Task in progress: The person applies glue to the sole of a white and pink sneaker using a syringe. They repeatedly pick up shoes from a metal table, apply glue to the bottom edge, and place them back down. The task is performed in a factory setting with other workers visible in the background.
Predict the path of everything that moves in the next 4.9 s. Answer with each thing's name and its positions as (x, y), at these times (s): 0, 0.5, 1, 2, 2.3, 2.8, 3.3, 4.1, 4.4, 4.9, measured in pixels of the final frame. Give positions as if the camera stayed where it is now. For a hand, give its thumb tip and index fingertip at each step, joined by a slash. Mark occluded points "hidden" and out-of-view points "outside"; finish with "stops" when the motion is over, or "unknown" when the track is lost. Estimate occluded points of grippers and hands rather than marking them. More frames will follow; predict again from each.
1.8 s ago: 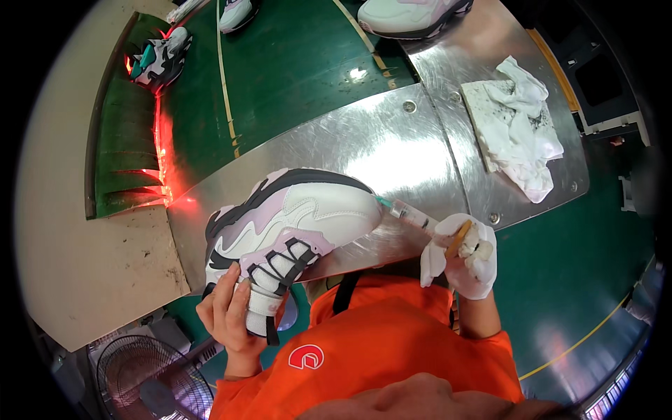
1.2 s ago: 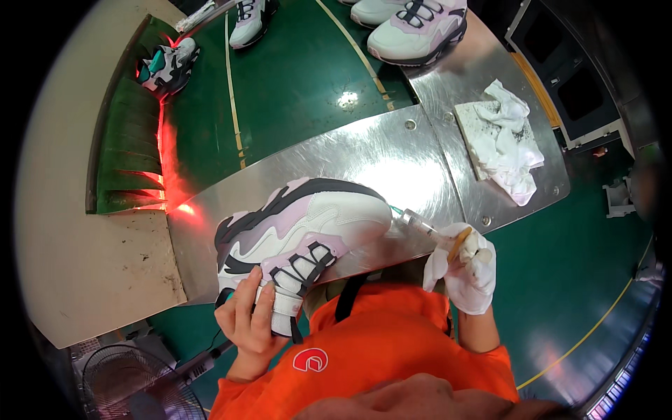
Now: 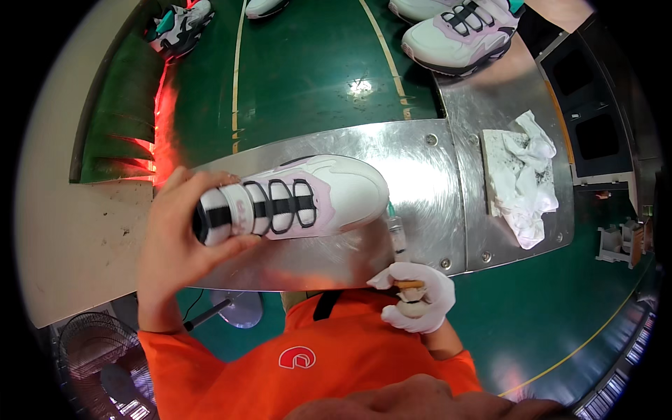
white and pink sneaker: (294, 199) (287, 201) (206, 262) (245, 210) (400, 227) (273, 246) (268, 238) (287, 238) (291, 232) (290, 221)
glue syringe: (398, 237) (394, 243) (308, 208) outside (582, 155) (349, 132) (285, 152) (430, 152) (422, 214) (405, 220)
left hand: (250, 241)/(234, 184) (365, 200)/(376, 172) (157, 218)/(219, 96) (264, 63)/outside (347, 300)/(320, 239) (243, 285)/(236, 288) (245, 278)/(237, 279) (238, 277)/(238, 271) (242, 273)/(229, 262) (239, 263)/(225, 239)
right hand: (376, 309)/(389, 274) (371, 307)/(387, 270) (380, 378)/(344, 305) (310, 27)/outside (543, 164)/(572, 146) (350, 191)/(357, 148) (275, 184)/(284, 150) (419, 203)/(420, 187) (402, 252)/(403, 234) (385, 257)/(388, 234)

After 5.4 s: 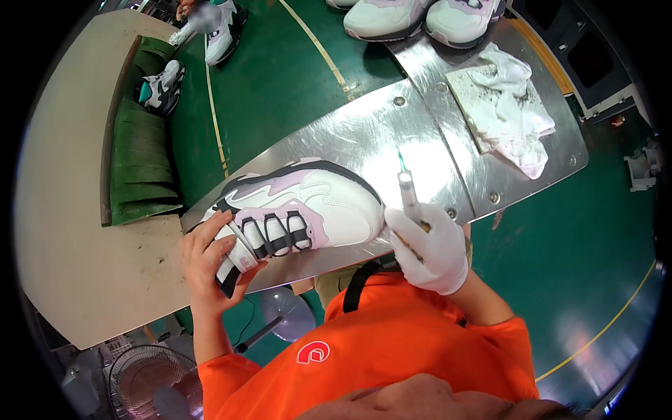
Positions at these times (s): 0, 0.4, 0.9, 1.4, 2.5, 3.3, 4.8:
white and pink sneaker: (296, 213) (261, 118) (264, 24) (251, 21) stops
glue syringe: (408, 192) (476, 144) (506, 157) (493, 144) (473, 143) (470, 144) (325, 198)
white and pink sneaker: (386, 17) (386, 17) (386, 17) (386, 17) outside (395, 12) (282, 232)
left hand: (257, 258)/(230, 235) (218, 154)/(197, 117) (236, 24)/outside outside (394, 5)/outside (290, 20)/outside (264, 289)/(250, 278)
right hand: (397, 231)/(391, 209) (452, 184)/(467, 159) (450, 193)/(481, 170) (436, 181)/(467, 162) (427, 179)/(457, 154) (442, 162)/(463, 139) (367, 227)/(371, 199)

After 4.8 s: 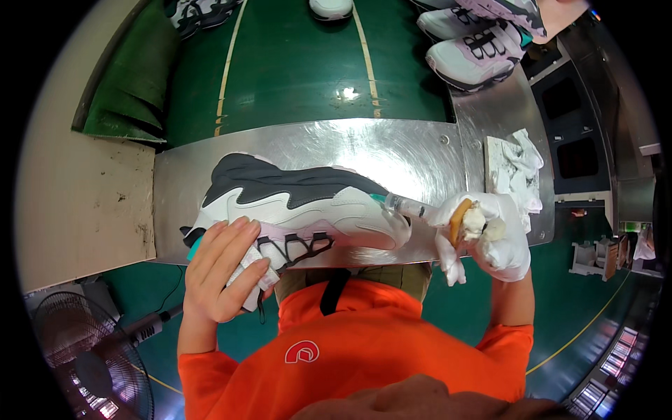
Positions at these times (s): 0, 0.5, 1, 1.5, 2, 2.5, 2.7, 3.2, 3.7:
glue syringe: (414, 209) (431, 216) (433, 223) (436, 232) (439, 238) (442, 241) (437, 242) (429, 244) (425, 229)
white and pink sneaker: (299, 215) (302, 221) (302, 218) (304, 217) (303, 219) (303, 222) (303, 222) (304, 214) (307, 197)
left hand: (270, 273)/(261, 258) (281, 282)/(264, 266) (285, 283)/(268, 268) (284, 284)/(264, 268) (287, 288)/(273, 268) (288, 290)/(277, 272) (288, 288)/(276, 271) (284, 278)/(273, 261) (272, 256)/(270, 221)
right hand: (486, 252)/(435, 221) (487, 266)/(451, 228) (498, 291)/(450, 242) (492, 300)/(449, 251) (491, 307)/(452, 253) (481, 305)/(453, 255) (449, 302)/(444, 260) (422, 322)/(426, 273) (401, 311)/(419, 258)

